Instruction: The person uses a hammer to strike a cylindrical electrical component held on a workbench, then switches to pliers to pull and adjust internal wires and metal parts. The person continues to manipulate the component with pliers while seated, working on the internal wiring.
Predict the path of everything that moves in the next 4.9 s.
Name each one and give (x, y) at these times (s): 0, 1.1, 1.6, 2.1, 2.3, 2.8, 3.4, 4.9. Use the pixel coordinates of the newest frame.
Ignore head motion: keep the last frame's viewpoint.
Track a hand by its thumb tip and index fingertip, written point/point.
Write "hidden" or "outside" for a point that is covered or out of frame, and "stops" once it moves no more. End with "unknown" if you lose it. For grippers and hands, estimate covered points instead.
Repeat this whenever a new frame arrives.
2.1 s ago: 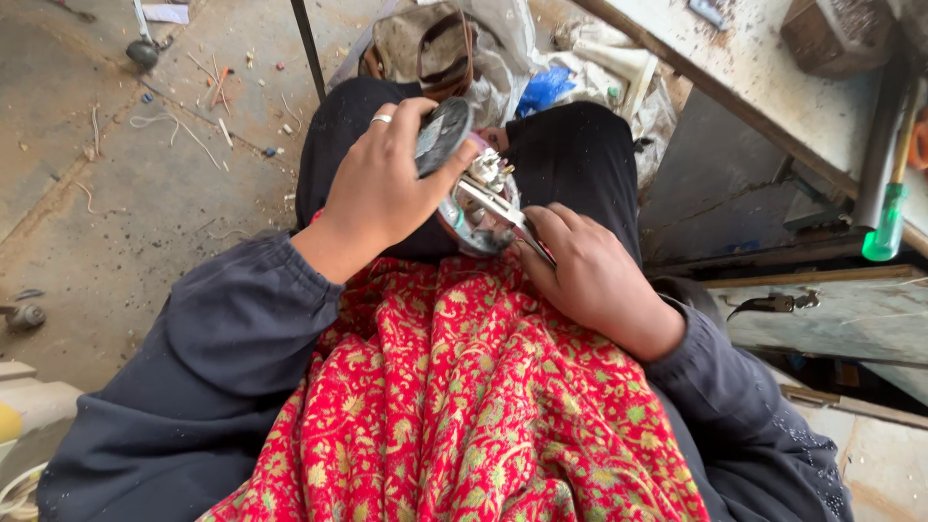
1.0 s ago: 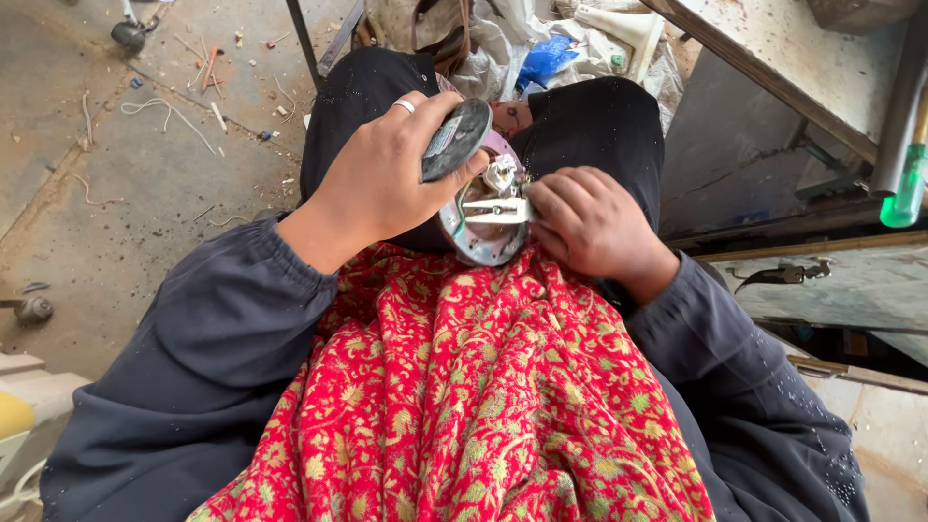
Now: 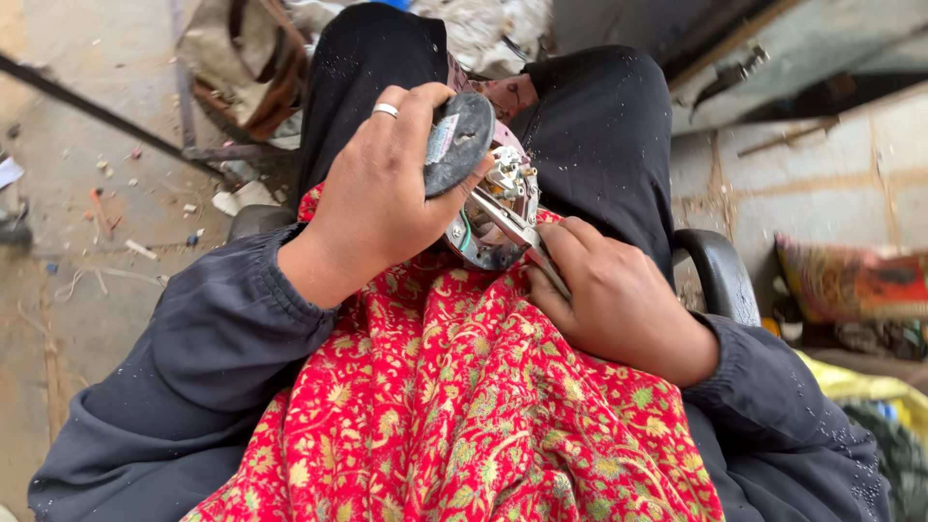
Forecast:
cylindrical electrical component with open black lid: (484, 183) (458, 223) (464, 218) (456, 216) (447, 219) (436, 213) (415, 159) (425, 159)
metal long-nose pliers: (528, 238) (515, 287) (516, 274) (510, 268) (510, 262) (513, 250) (508, 220) (496, 226)
left hand: (483, 164)/(447, 97) (465, 200)/(427, 129) (468, 193)/(423, 127) (457, 192)/(406, 130) (447, 196)/(401, 134) (432, 191)/(378, 128) (419, 140)/(339, 84) (443, 171)/(355, 94)
right hand: (539, 280)/(546, 240) (523, 329)/(508, 282) (524, 314)/(508, 269) (514, 329)/(502, 261) (527, 307)/(511, 253) (538, 280)/(507, 245) (507, 250)/(490, 217) (488, 272)/(501, 240)

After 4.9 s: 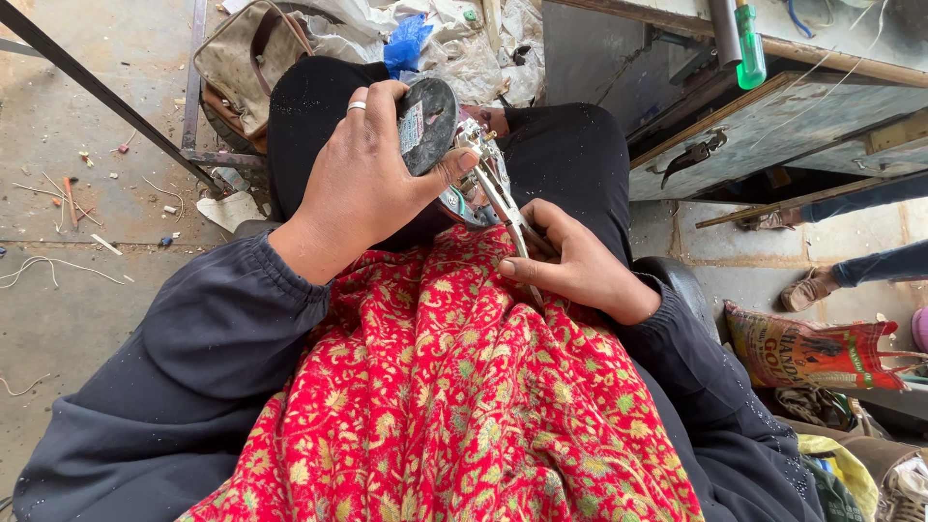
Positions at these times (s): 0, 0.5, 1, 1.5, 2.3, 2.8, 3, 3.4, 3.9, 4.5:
cylindrical electrical component with open black lid: (457, 152) (457, 150) (461, 156) (464, 167) (463, 164) (461, 163) (461, 160) (461, 160) (454, 169) (456, 173)
metal long-nose pliers: (513, 225) (513, 224) (580, 218) (664, 110) (551, 213) (508, 229) (516, 226) (551, 199) hidden hidden
left hand: (475, 164)/(398, 87) (474, 160)/(400, 82) (457, 152)/(395, 78) (462, 168)/(410, 92) (469, 155)/(412, 77) (471, 156)/(412, 81) (471, 153)/(410, 79) (468, 154)/(407, 80) (465, 165)/(402, 85) (481, 179)/(406, 96)
right hand: (503, 267)/(515, 240) (508, 259)/(513, 239) (562, 243)/(558, 218) (672, 114)/(616, 109) (566, 234)/(542, 185) (518, 258)/(514, 200) (504, 289)/(523, 214) (545, 242)/(568, 181) (552, 20)/(570, 27) (497, 221)/(487, 196)

